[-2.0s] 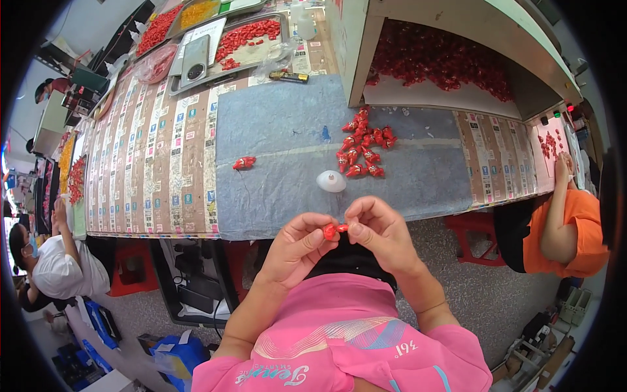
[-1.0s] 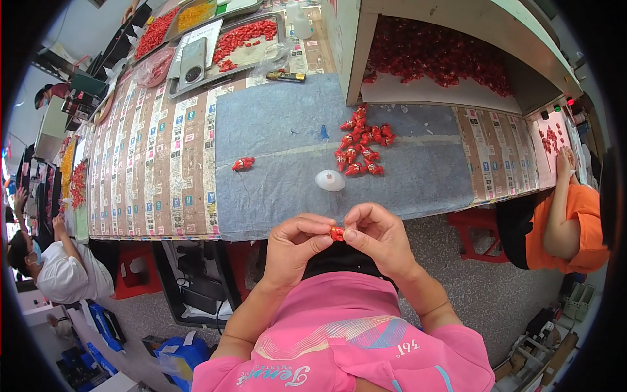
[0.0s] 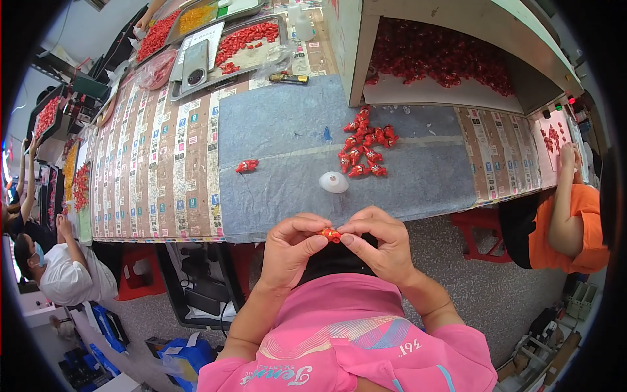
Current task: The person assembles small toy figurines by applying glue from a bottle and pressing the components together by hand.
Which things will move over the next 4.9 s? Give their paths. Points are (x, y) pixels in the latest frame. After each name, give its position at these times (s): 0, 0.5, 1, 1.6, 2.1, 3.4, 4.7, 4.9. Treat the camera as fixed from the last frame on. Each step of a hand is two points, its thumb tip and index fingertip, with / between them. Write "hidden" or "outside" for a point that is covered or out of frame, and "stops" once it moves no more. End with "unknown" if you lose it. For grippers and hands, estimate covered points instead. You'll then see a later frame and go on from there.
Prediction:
white glue bottle: (333, 182) (333, 182) (333, 182) (333, 182) (333, 182) (394, 201) (395, 218) (395, 213)
red toy figurine: (331, 235) (331, 237) (329, 233) (327, 233) (251, 180) stops
red toy figurine: (344, 162) (344, 162) (344, 162) (344, 162) (344, 162) (337, 165) (326, 214) (328, 214)
left hand: (324, 242)/(321, 228) (324, 243)/(321, 229) (323, 241)/(319, 223) (325, 242)/(320, 225) (254, 189)/(246, 177) (333, 177)/(331, 162) (323, 225)/(327, 204) (323, 223)/(329, 203)
right hand: (345, 239)/(344, 228) (345, 239)/(344, 232) (345, 234)/(343, 229) (342, 232)/(342, 229) (356, 209)/(358, 190) (382, 210)/(389, 188) (385, 232)/(394, 206) (390, 224)/(398, 201)

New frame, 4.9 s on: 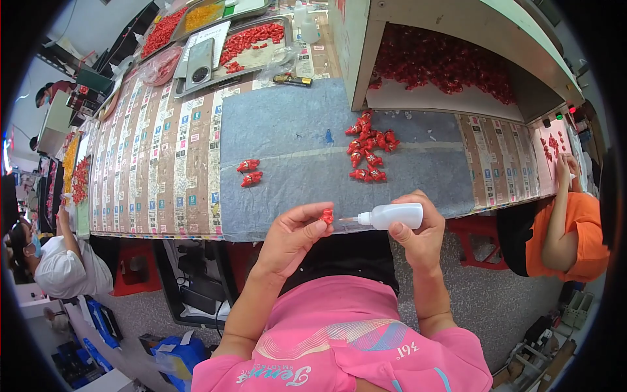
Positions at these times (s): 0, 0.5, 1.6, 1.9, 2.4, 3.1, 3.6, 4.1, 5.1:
white glue bottle: (394, 217) (391, 214) (390, 219) (390, 220) (388, 221) (387, 220) (395, 211) (336, 192) (335, 192)
red toy figurine: (327, 216) (327, 217) (328, 221) (326, 222) (327, 222) (326, 222) (323, 219) (297, 222) (316, 238)
left hand: (322, 224)/(328, 205) (322, 224)/(329, 206) (327, 229)/(330, 210) (327, 231)/(326, 214) (329, 233)/(326, 215) (329, 233)/(326, 214) (324, 231)/(325, 211) (296, 234)/(291, 215) (312, 246)/(313, 225)

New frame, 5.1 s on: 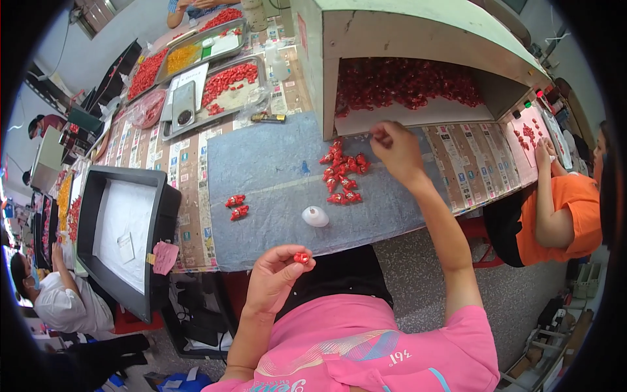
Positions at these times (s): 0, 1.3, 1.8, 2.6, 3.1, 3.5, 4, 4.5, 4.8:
white glue bottle: (315, 217) (315, 217) (315, 217) (315, 217) (315, 217) (315, 217) (315, 217) (321, 216) (372, 215)
red toy figurine: (302, 258) (328, 261) (330, 262) (325, 264) (323, 264) (283, 229) (252, 212) (247, 215) (247, 215)
left hand: (300, 267)/(299, 248) (327, 269)/(324, 255) (328, 268)/(327, 258) (318, 272)/(315, 261) (317, 272)/(312, 264) (278, 237)/(271, 230) (252, 224)/(244, 218) (287, 236)/(284, 230) (300, 224)/(300, 216)
right hand: (375, 140)/(374, 131) (342, 266)/(341, 255) (341, 266)/(339, 257) (335, 270)/(333, 258) (333, 266)/(331, 259) (340, 252)/(338, 240) (344, 250)/(340, 244) (320, 226)/(324, 201) (363, 225)/(367, 206)

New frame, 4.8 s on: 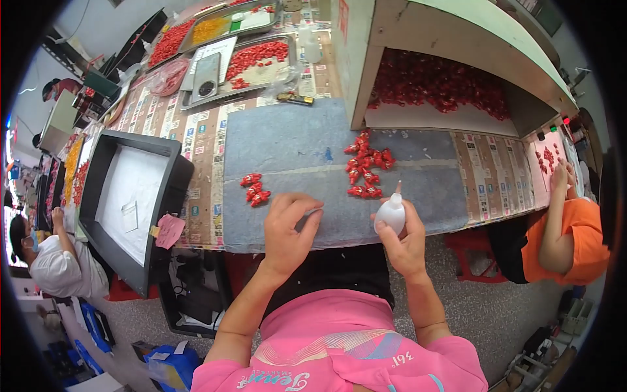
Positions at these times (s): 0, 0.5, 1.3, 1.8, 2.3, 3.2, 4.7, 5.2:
white glue bottle: (390, 215) (397, 218) (393, 232) (387, 232) (388, 232) (386, 236) (385, 234) (336, 205)
red toy figurine: (354, 175) (355, 172) (322, 224) (326, 228) (326, 230) (326, 231) (324, 234) (303, 238)
left hand: (316, 214)/(317, 206) (352, 178)/(352, 165) (313, 226)/(326, 215) (318, 233)/(329, 221) unknown
right hand: (380, 223)/(385, 204) (386, 223)/(395, 204) (387, 244)/(395, 220) (383, 240)/(390, 220) (385, 239)/(391, 220) (382, 243)/(388, 224) (379, 242)/(387, 224) (339, 218)/(342, 197)

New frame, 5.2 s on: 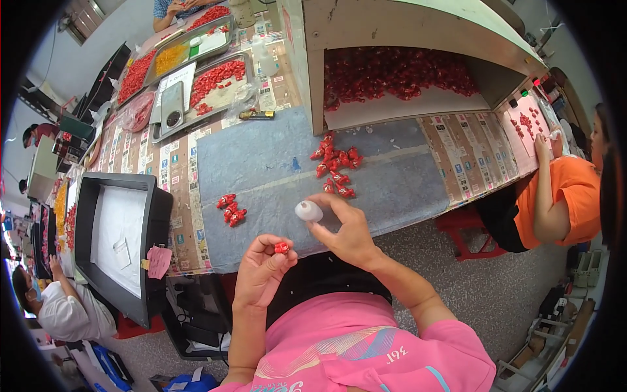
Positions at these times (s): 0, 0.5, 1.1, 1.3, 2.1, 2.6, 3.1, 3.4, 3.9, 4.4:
red toy figurine: (282, 248) (293, 254) (302, 251) (306, 254) (313, 256) (315, 259) (313, 261) (313, 260) (288, 238) (249, 214)
small red toy part: hidden hidden (329, 235) (320, 251) (320, 253) hidden hidden hidden hidden hidden
left hand: (281, 255)/(278, 242) (292, 263)/(288, 247) (296, 260)/(298, 243) (297, 255)/(303, 243) (307, 260)/(303, 247) (310, 265)/(306, 254) unknown
right hand: (315, 223)/(314, 202) (365, 100)/(363, 95) (340, 233)/(336, 231) (326, 259)/(327, 249) (328, 260)/(330, 250) (331, 263)/(330, 259) (329, 264)/(326, 260) (328, 264)/(325, 257) (345, 240)/(343, 231) (310, 223)/(311, 198)

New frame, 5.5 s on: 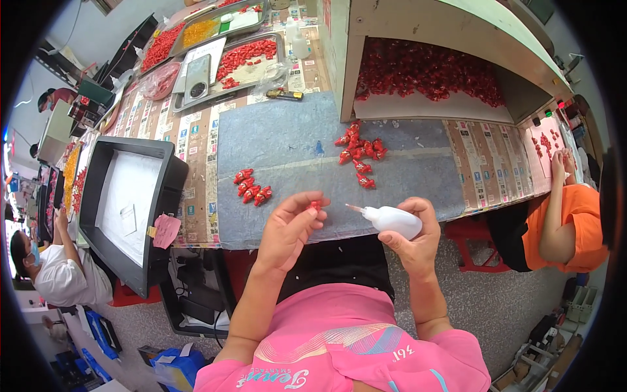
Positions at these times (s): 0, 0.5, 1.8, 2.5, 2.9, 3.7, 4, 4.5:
white glue bottle: (394, 221) (384, 227) (382, 229) (380, 228) (381, 228) (337, 198) (327, 192) (327, 192)
red toy figurine: (315, 206) (321, 219) (323, 223) (324, 222) (325, 223) (299, 224) (295, 228) (309, 235)
left hand: (314, 210)/(319, 194) (318, 226)/(322, 210) (321, 229)/(324, 216) (322, 230)/(326, 215) (322, 229)/(327, 216) (299, 232)/(296, 218) (295, 239)/(291, 223) (304, 243)/(306, 228)
right hand: (378, 234)/(396, 208) (377, 238)/(387, 215) (376, 238)/(386, 217) (373, 237)/(383, 218) (374, 236)/(384, 217) (334, 209)/(341, 186) (352, 194)/(351, 172) (377, 95)/(375, 86)

